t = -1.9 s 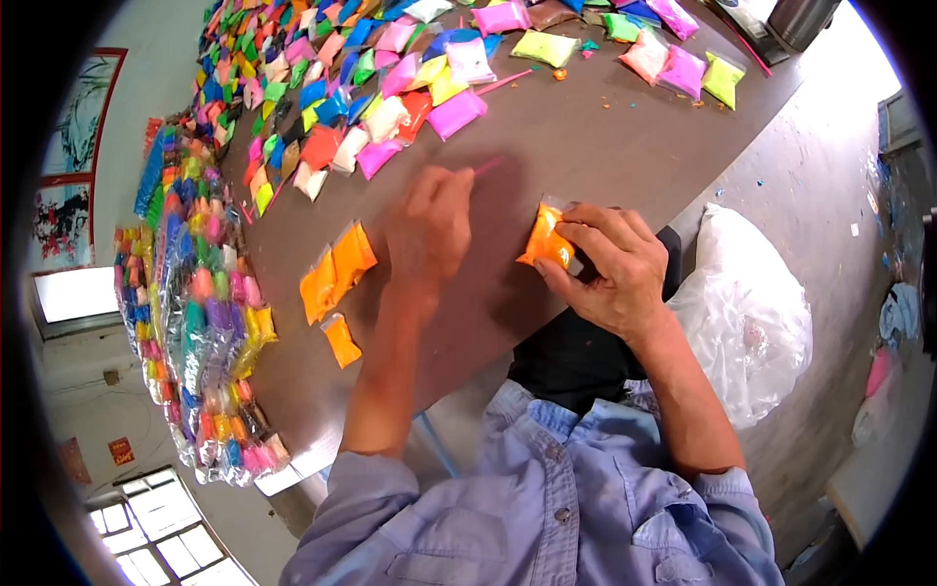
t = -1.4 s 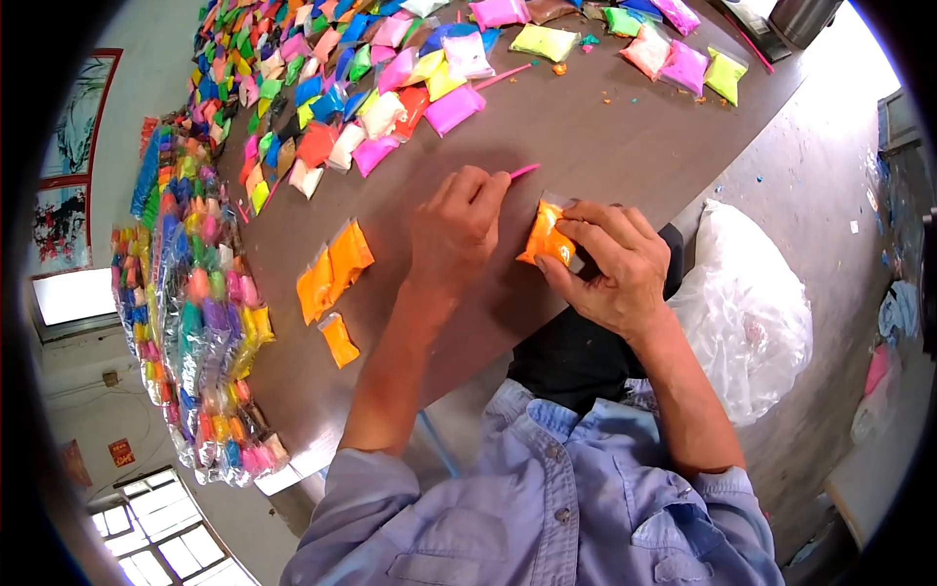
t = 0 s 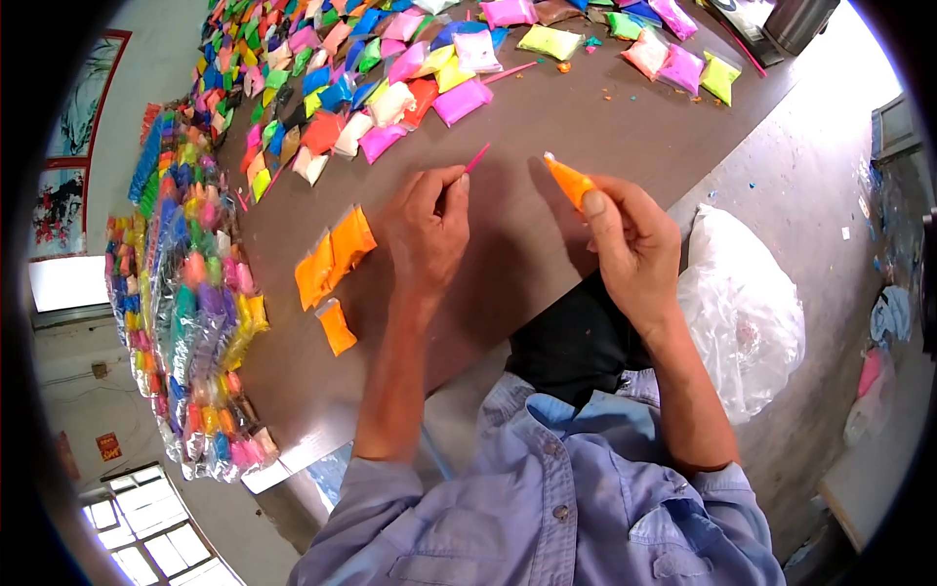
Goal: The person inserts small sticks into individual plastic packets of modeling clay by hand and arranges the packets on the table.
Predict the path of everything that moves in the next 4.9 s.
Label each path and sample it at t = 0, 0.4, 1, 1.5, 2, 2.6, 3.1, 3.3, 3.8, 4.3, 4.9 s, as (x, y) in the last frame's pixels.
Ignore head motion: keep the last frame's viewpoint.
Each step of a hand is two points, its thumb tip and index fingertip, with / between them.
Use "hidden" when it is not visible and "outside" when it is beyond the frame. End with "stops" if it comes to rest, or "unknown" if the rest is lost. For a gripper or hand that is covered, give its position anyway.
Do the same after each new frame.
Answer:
pink plastic stick tool: (477, 157) (510, 164) (588, 202) (572, 208) (555, 190) (610, 214) (599, 202) (585, 179) (572, 201) (572, 223) (543, 223)
orange clay packet: (572, 183) (590, 202) (595, 223) (584, 221) (581, 220) (589, 222) (585, 225) (581, 224) (589, 230) (579, 230) (572, 233)
left hand: (461, 178)/(459, 173) (501, 184)/(497, 180) (567, 216)/(566, 207) (556, 223)/(548, 225) (539, 205)/(531, 204) (579, 224)/(580, 220) (567, 206)/(574, 198) (559, 186)/(560, 177) (550, 216)/(545, 216) (550, 236)/(544, 238) (530, 244)/(520, 246)
right hand: (590, 198)/(583, 193) (621, 199)/(606, 176) (619, 231)/(614, 214) (607, 237)/(607, 215) (610, 236)/(607, 217) (605, 238)/(605, 222) (605, 243)/(605, 225) (606, 246)/(607, 228) (603, 247)/(605, 232) (605, 241)/(597, 225) (599, 243)/(591, 222)

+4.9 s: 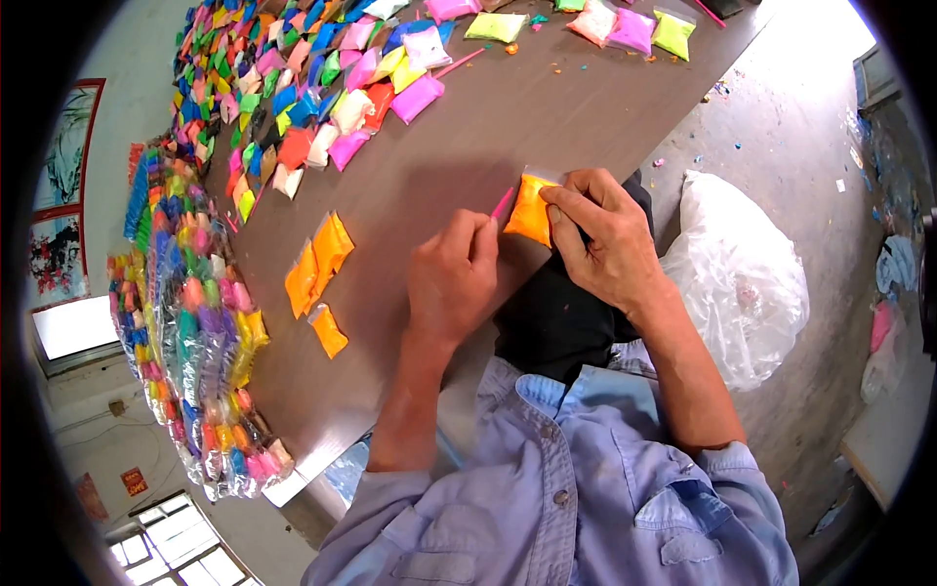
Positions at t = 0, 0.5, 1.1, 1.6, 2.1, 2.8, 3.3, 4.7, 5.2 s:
pink plastic stick tool: (504, 204) (501, 211) (517, 220) (493, 211) (465, 200) (490, 185) (482, 177) (524, 169) (488, 191)
orange clay packet: (531, 209) (521, 201) stops
left hand: (494, 226)/(483, 229) (491, 229)/(481, 234) (498, 235)/(492, 236) (482, 231)/(474, 233) (462, 225)/(455, 230) (475, 205)/(473, 198) (467, 197)/(466, 193) (497, 178)/(494, 176) (473, 208)/(466, 210)
right hand: (560, 215)/(549, 196) (549, 206)/(543, 187) stops

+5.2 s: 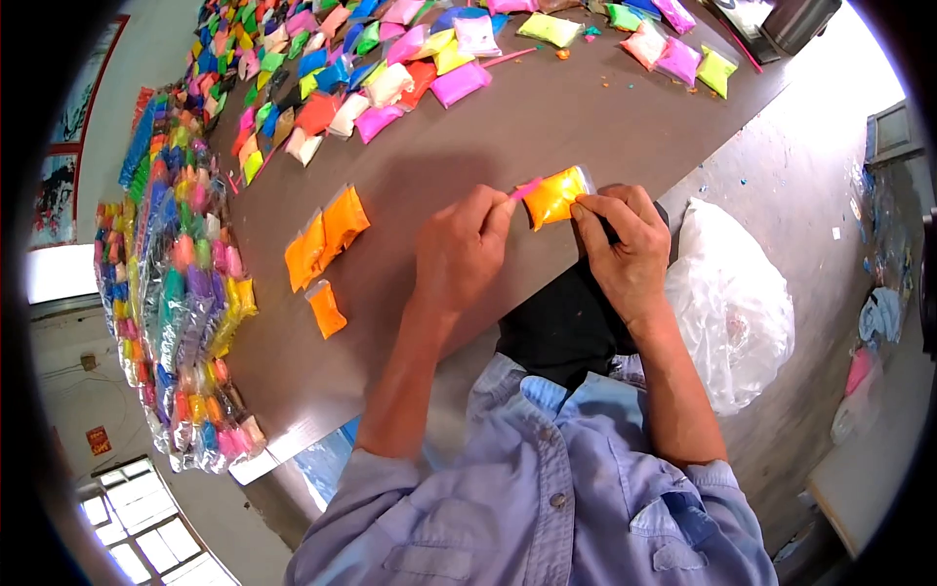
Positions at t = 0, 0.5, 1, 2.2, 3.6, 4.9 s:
pink plastic stick tool: (526, 189) (546, 217) (551, 207) (542, 201) (531, 177) (569, 163)
left hand: (508, 203)/(500, 204) (540, 237)/(528, 242) (531, 226)/(526, 223) (531, 216)/(528, 219) (511, 187)/(507, 187) (549, 161)/(540, 159)
right hand: (581, 209)/(584, 201) (567, 223)/(570, 186) (560, 218)/(579, 188) (564, 223)/(568, 210) (545, 223)/(552, 209) (558, 228)/(558, 213)

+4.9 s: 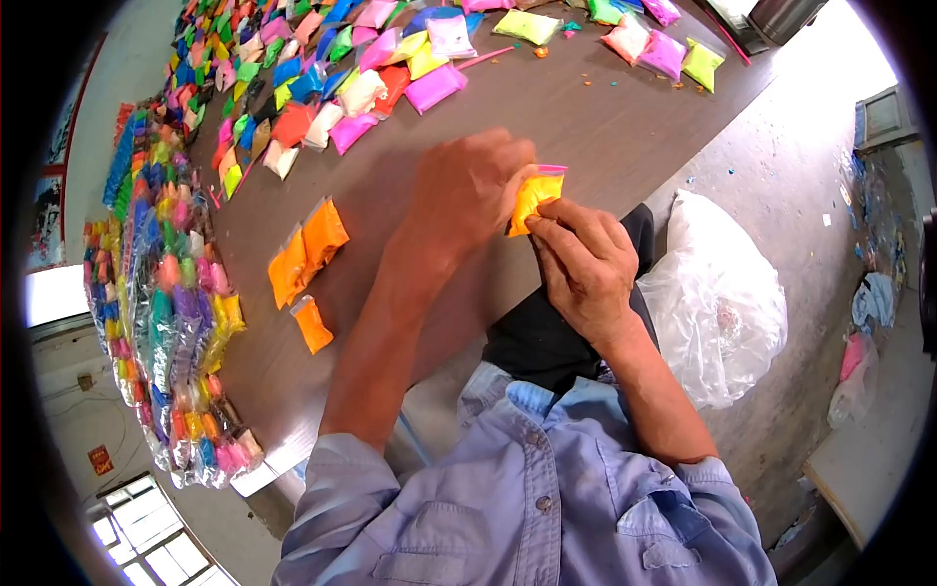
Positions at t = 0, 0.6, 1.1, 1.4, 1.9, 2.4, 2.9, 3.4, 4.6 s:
pink plastic stick tool: (549, 168) (547, 174) (390, 233) (250, 308) (261, 306) stops
orange clay packet: (536, 201) (532, 205) (526, 203) (489, 218) (351, 297) (342, 300) stops
left hand: (528, 167)/(519, 166) (524, 174)/(514, 172) (378, 258)/(374, 259) (256, 327)/(259, 327) (261, 320)/(266, 323) (260, 321)/(266, 324) stops
right hand: (540, 236)/(539, 222) (540, 238)/(539, 224) (536, 241)/(524, 208) (496, 254)/(487, 225) (357, 321)/(333, 305) (350, 321)/(329, 306) (346, 327)/(324, 306) (387, 301)/(375, 281) outside

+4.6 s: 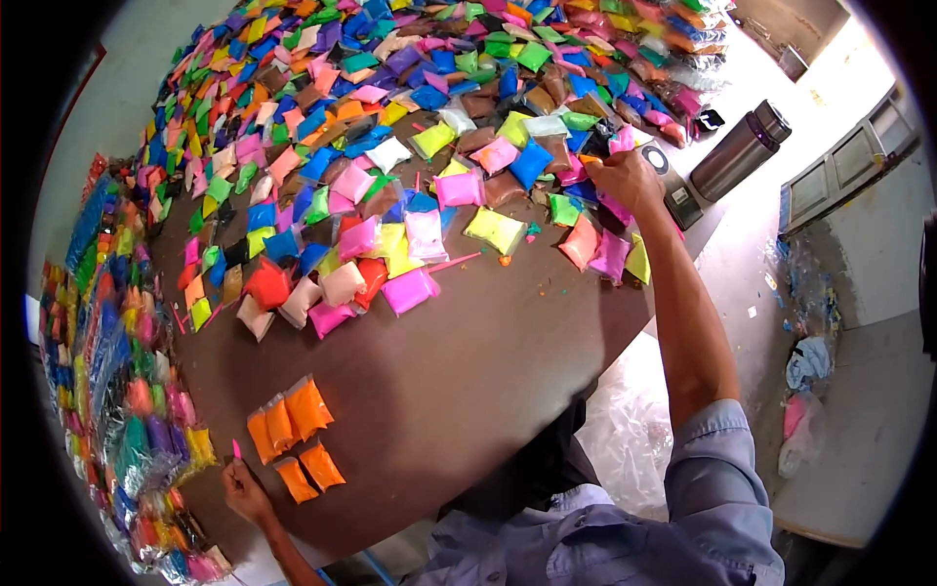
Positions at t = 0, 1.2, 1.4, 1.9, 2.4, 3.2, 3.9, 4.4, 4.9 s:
pink plastic stick tool: (236, 448) (236, 448) (235, 449) (221, 460) (459, 410) (487, 366) (516, 349) (507, 360) (505, 375)
orange clay packet: (591, 164) (528, 355) (508, 365) (493, 389) (512, 399) (515, 396) (525, 394) (520, 395) (517, 397)
left hand: (233, 461)/(240, 467) (236, 459)/(237, 461) (235, 461)/(241, 467) (227, 472)/(234, 474) (443, 426)/(440, 425) (478, 375)/(469, 380) (500, 352)/(489, 358) (492, 366)/(481, 371) (489, 380)/(480, 388)
right hand: (592, 166)/(608, 170) (527, 332)/(520, 335) (504, 354)/(510, 350) (497, 368)/(495, 359) (522, 403)/(522, 387) (526, 395)/(527, 390) stops

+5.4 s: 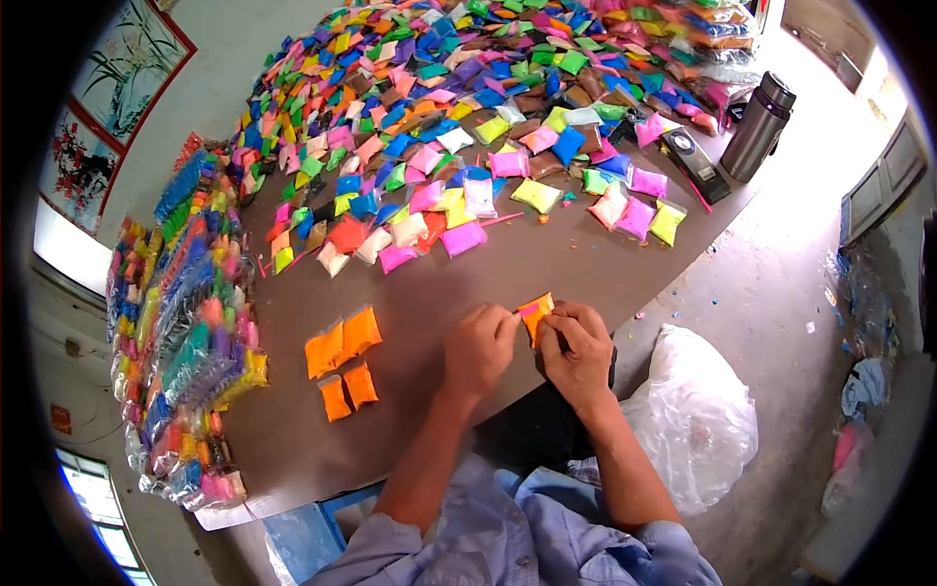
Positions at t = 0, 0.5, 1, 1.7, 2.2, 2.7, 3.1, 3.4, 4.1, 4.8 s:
pink plastic stick tool: (527, 311) (518, 302) (540, 292) (518, 297) (530, 322) (529, 329) (506, 305) (518, 317) (503, 311) (526, 288)
left hand: (513, 317)/(504, 324) (505, 311)/(503, 313) (525, 291)/(519, 292) (504, 306)/(499, 310) (517, 324)/(510, 324) (515, 337)/(509, 341) (495, 314)/(488, 321) (507, 324)/(500, 328) (494, 319)/(487, 325) (516, 292)/(509, 297)
right hand: (549, 325)/(549, 322) (552, 332)/(553, 326) (551, 331)/(552, 326) (547, 331)/(548, 322) (546, 324)/(550, 311) (544, 325)/(547, 310) (545, 327)/(552, 317) (542, 335)/(549, 320) (539, 337)/(551, 315) (532, 349)/(540, 325)

